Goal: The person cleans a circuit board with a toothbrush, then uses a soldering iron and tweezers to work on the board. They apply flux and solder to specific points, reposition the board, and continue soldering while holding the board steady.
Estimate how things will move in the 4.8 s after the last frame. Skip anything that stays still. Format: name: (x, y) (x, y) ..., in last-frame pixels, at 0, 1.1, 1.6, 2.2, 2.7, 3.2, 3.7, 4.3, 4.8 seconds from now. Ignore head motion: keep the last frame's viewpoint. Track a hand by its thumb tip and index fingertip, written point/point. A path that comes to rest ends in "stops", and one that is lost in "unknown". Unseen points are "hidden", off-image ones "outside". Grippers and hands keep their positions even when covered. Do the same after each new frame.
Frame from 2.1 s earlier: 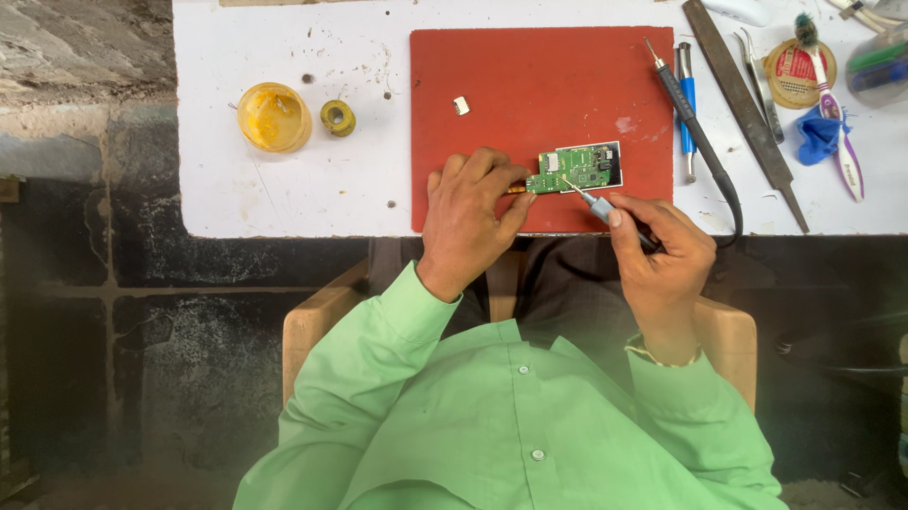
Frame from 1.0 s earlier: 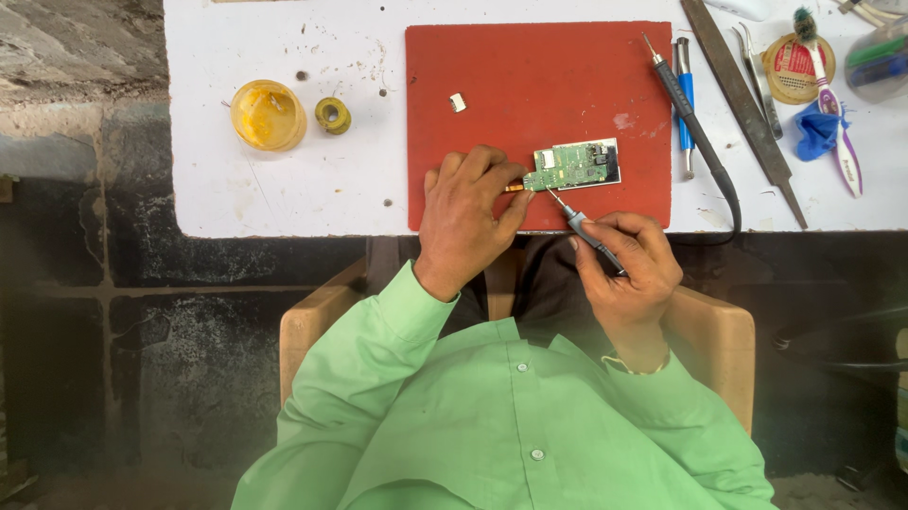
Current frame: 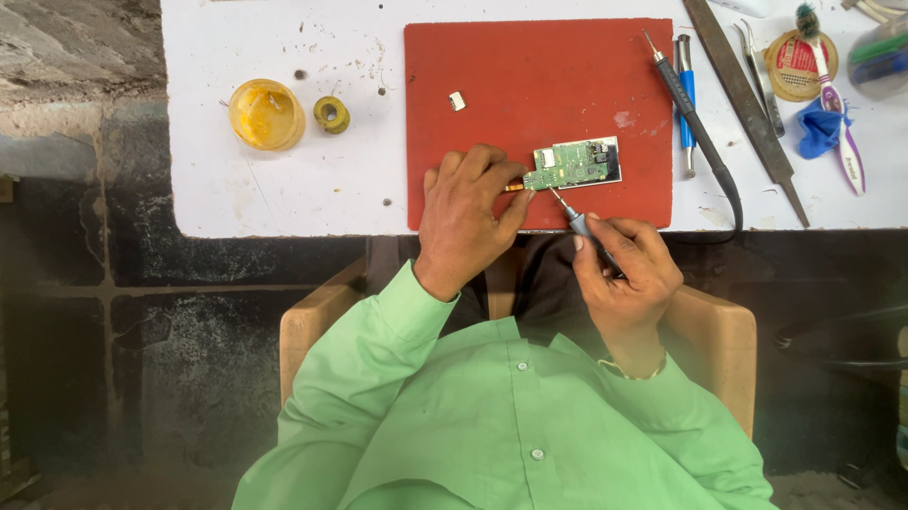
short grey-handled pointed tool: (582, 227) (581, 232) (594, 226) (587, 222) (586, 217) (576, 213) (701, 193) (771, 95) (767, 92)
right hand: (582, 237)/(594, 215) (574, 241)/(588, 221) (583, 232)/(600, 212) (579, 230)/(595, 208) (578, 224)/(592, 204) (571, 218)/(584, 198) (690, 208)/(705, 188) (771, 119)/(787, 101) (765, 132)/(780, 114)

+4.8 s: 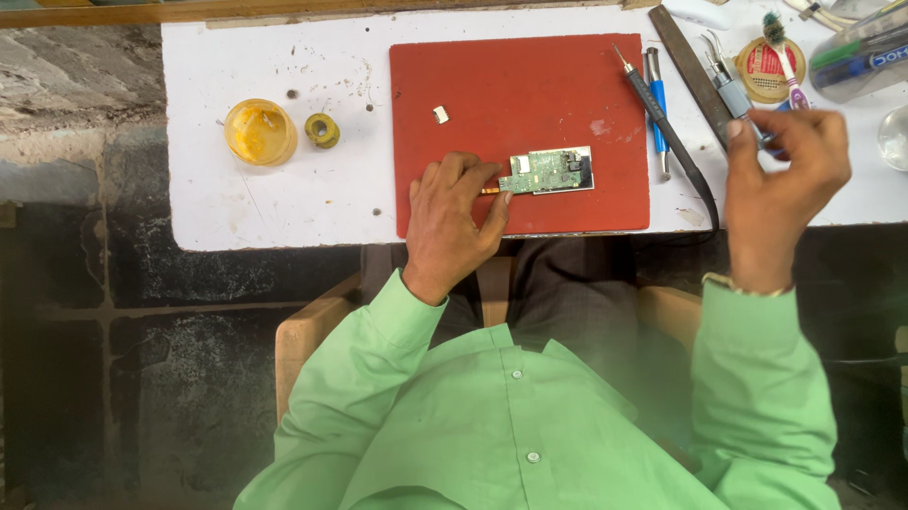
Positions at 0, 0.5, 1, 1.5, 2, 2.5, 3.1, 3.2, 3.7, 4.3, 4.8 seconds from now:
dark corded soldering iron: (648, 99) (650, 100) (721, 145) (574, 255) (656, 287) (765, 272) (740, 264) (735, 267) (725, 263) (717, 258) (689, 252)
small silver card socket: (441, 115) (441, 115) (441, 115) (441, 115) (441, 115) (441, 115) (442, 111) (443, 112) (458, 114) (506, 151) (544, 178)
left hand: (504, 199)/(494, 176) (513, 469)/(509, 450) unknown
right hand: (737, 138)/(750, 120) (684, 183)/(704, 164) (747, 230)/(758, 214) (610, 324)/(622, 307) (652, 376)/(701, 320) (804, 359)/(785, 277) (780, 347)/(761, 271) (772, 348)/(754, 272) (756, 344)/(738, 269) (744, 339)/(721, 269) (708, 324)/(681, 261)

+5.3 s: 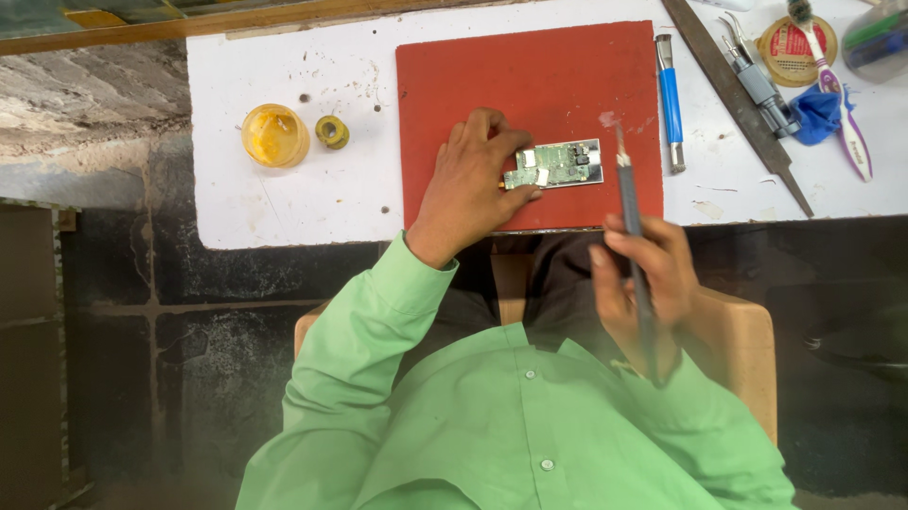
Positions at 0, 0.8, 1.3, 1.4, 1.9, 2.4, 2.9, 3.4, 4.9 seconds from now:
green phone circuit board: (556, 164) (568, 121) (576, 92) (577, 76) (582, 39) outside outside outside outside
dark corded soldering iron: (633, 222) (594, 123) (607, 86) (603, 67) (609, 15) outside outside outside outside
small silver card socket: (542, 177) (556, 141) (559, 114) (555, 100) (551, 69) (557, 26) outside outside outside
left hand: (535, 196)/(527, 145) (529, 146)/(546, 99) (525, 114)/(550, 67) (532, 102)/(552, 52) (541, 45)/(555, 12) outside outside outside outside
right hand: (600, 247)/(616, 235) (557, 142)/(575, 140) (566, 110)/(593, 101) (562, 90)/(587, 80) (556, 44)/(585, 25) (567, 2)/outside outside outside outside

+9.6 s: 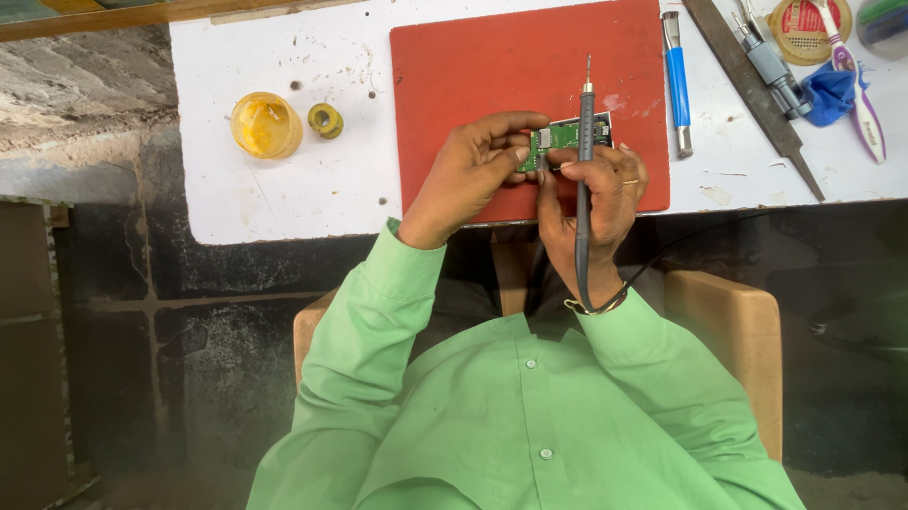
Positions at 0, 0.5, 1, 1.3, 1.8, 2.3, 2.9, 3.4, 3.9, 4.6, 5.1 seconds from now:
green phone circuit board: (566, 139) (566, 138) (566, 138) (565, 138) (567, 136) (567, 136) (568, 133) (588, 113) (631, 84) stops
dark corded soldering iron: (586, 147) (586, 148) (585, 146) (585, 146) (585, 146) (587, 146) (596, 142) (673, 116) (723, 42) stops
small silver card socket: (543, 160) (545, 159) (544, 159) (542, 159) (545, 158) (546, 160) (543, 157) (557, 133) (589, 109) (601, 106) (597, 111)
left hand: (524, 147)/(545, 122) (524, 146)/(546, 122) (525, 148)/(547, 123) (524, 148)/(546, 124) (526, 150)/(546, 124) (540, 162)/(547, 122) (540, 157)/(544, 122) (549, 132)/(556, 93) (582, 105)/(589, 60) (588, 106)/(596, 60) (589, 108)/(596, 63)
right hand: (547, 170)/(569, 168) (551, 168)/(571, 169) (548, 169)/(569, 167) (547, 168)/(568, 166) (548, 167)/(567, 166) (545, 165)/(570, 165) (544, 164)/(578, 162) (603, 156)/(657, 142) (622, 120)/(706, 75) (610, 115)/(693, 69) (622, 112)/(692, 72)

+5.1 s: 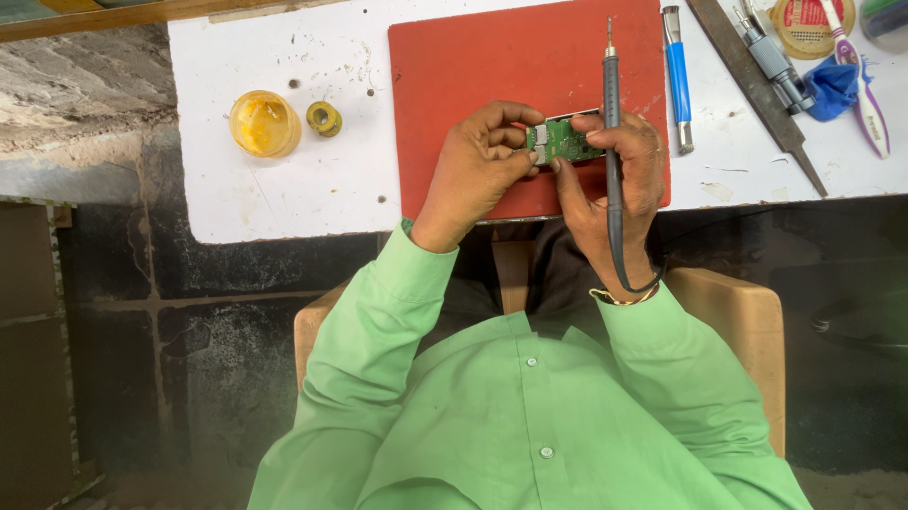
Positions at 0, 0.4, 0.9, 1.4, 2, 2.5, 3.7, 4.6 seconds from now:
green phone circuit board: (565, 139) (565, 140) (565, 140) (565, 140) (567, 138) (567, 137) (574, 134) (582, 129)
dark corded soldering iron: (611, 115) (620, 118) (625, 115) (626, 114) (622, 113) (622, 113) (624, 117) (599, 137)
small silver card socket: (541, 154) (539, 154) (540, 153) (541, 152) (543, 152) (543, 151) (552, 149) (562, 151)
left hand: (534, 153)/(539, 120) (532, 153)/(538, 119) (532, 151)/(538, 117) (533, 150)/(539, 116) (536, 150)/(541, 115) (534, 149)/(540, 115) (528, 140)/(550, 113) (540, 144)/(562, 111)
right hand: (555, 157)/(591, 138) (579, 154)/(606, 141) (583, 153)/(610, 134) (584, 153)/(612, 134) (569, 153)/(605, 133) (571, 151)/(605, 133) (576, 152)/(607, 145) (586, 158)/(591, 156)

